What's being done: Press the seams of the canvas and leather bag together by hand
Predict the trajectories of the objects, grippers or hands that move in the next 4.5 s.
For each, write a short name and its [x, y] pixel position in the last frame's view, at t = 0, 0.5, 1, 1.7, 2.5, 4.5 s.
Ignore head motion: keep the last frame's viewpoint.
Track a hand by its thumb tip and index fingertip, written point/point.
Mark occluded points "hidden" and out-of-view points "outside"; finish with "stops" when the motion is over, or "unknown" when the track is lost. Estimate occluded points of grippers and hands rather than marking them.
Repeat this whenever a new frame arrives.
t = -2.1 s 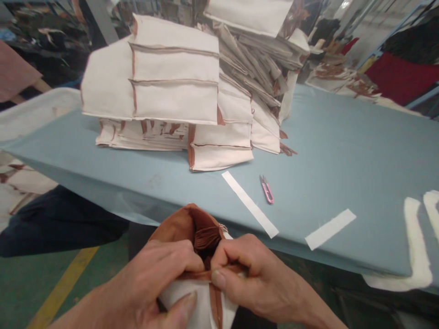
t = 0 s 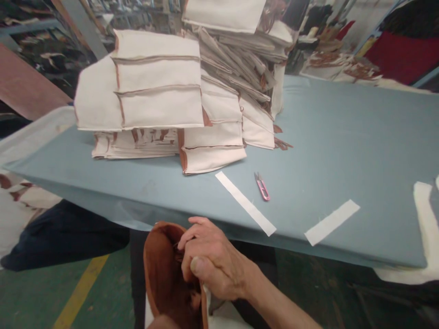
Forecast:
cream canvas bag with brown lining: [178, 283] [167, 302] [186, 302] [201, 274] [190, 282] [189, 283]
right hand: [195, 262]/[193, 287] [192, 280]/[204, 302] [198, 257]/[211, 267] [206, 252]/[217, 256] [202, 254]/[207, 258] [201, 254]/[213, 260]

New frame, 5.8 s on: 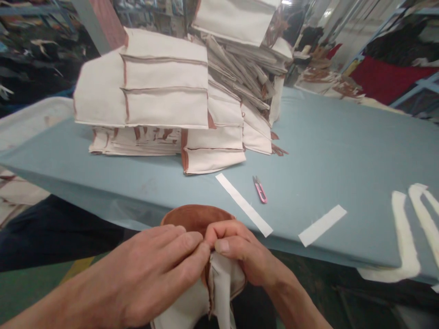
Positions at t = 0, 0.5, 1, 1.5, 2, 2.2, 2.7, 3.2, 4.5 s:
cream canvas bag with brown lining: [202, 274] [190, 283] [180, 283] [191, 280] [197, 278] [196, 282] [213, 279] [191, 268] [199, 275]
left hand: [185, 255]/[217, 257] [169, 268]/[179, 275] [187, 262]/[170, 274] [196, 251]/[186, 265] [221, 237]/[186, 258] [223, 247]/[188, 256] [201, 260]/[189, 282] [162, 241]/[144, 264] [190, 252]/[186, 264]
right hand: [209, 253]/[214, 258] [206, 270]/[206, 279] [200, 269]/[200, 271] [213, 257]/[212, 263] [214, 248]/[222, 257] [218, 248]/[220, 258] [220, 256]/[224, 277] [223, 253]/[223, 260] [210, 247]/[206, 253]

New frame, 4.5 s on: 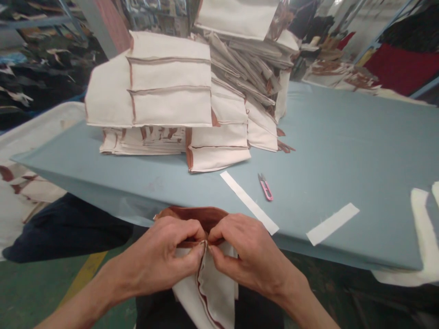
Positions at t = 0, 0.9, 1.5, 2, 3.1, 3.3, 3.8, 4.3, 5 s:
cream canvas bag with brown lining: [204, 270] [203, 272] [200, 271] [194, 272] [205, 270] [208, 269] [202, 269] [201, 276] [207, 270]
left hand: [195, 247]/[191, 258] [190, 247]/[182, 259] [188, 242]/[179, 254] [189, 239]/[177, 249] [187, 240]/[205, 248] [189, 238]/[203, 246] [202, 241]/[188, 257] [211, 261]/[184, 261] [177, 256]/[153, 286]
right hand: [215, 242]/[211, 249] [209, 242]/[207, 251] [199, 248]/[199, 248] [198, 242]/[205, 249] [209, 249]/[212, 249] [214, 248]/[217, 250] [217, 255]/[222, 258] [209, 258]/[211, 266] [234, 254]/[238, 248]

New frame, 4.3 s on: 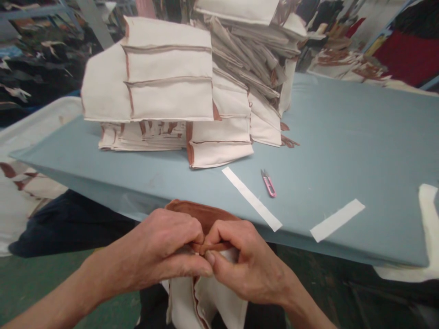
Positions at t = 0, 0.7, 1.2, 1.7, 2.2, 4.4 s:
cream canvas bag with brown lining: [204, 276] [210, 268] [193, 262] [193, 263] [174, 261] [175, 272]
left hand: [214, 261]/[186, 260] [178, 255]/[154, 285] [162, 220]/[144, 239] [179, 251]/[165, 280] unknown
right hand: [211, 256]/[213, 265] [238, 252]/[241, 247] [243, 260]/[239, 258] [209, 235]/[217, 247] [216, 306]/[214, 288] [212, 212]/[226, 231]

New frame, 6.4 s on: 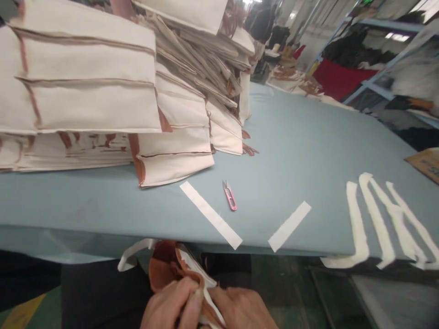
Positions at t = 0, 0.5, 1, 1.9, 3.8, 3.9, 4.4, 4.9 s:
cream canvas bag with brown lining: [182, 279] [177, 288] [170, 301] [166, 299] [145, 308] [139, 309] [141, 304] [132, 301]
long white fabric strip: [211, 215] [210, 213] [202, 215] [193, 248] outside outside [186, 327] [177, 321]
right hand: [198, 328]/[206, 306] [245, 241]/[231, 230] [224, 237]/[220, 244] [210, 233]/[203, 233] [173, 328]/outside [171, 315]/outside [171, 288]/[176, 306] [162, 282]/[167, 298]

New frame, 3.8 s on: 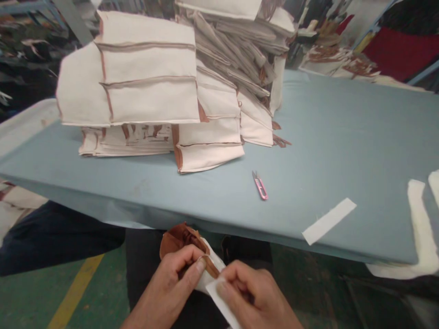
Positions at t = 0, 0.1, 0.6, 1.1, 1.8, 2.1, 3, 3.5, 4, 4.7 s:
cream canvas bag with brown lining: [195, 263] [194, 262] [197, 257] [190, 252] [190, 256] [190, 255] [190, 257] [192, 256] [192, 262] [205, 285]
long white fabric strip: [225, 306] [225, 298] [231, 283] [225, 277] [219, 275] [218, 276] [213, 281] [214, 281] [208, 286] [187, 296]
left hand: [210, 259]/[207, 281] [212, 257]/[208, 280] [205, 238]/[209, 265] [192, 228]/[207, 256] [191, 235]/[205, 258] [198, 249]/[202, 260] [196, 248]/[203, 262] [205, 241]/[205, 258] [203, 248]/[198, 266] [184, 259]/[180, 276]
right hand: [219, 284]/[220, 300] [217, 273]/[218, 287] [219, 249]/[223, 265] [212, 243]/[216, 257] [209, 243]/[211, 255] [207, 244]/[211, 256] [205, 246]/[210, 254] [205, 244]/[211, 254] [202, 252]/[205, 257] [205, 253]/[195, 251]

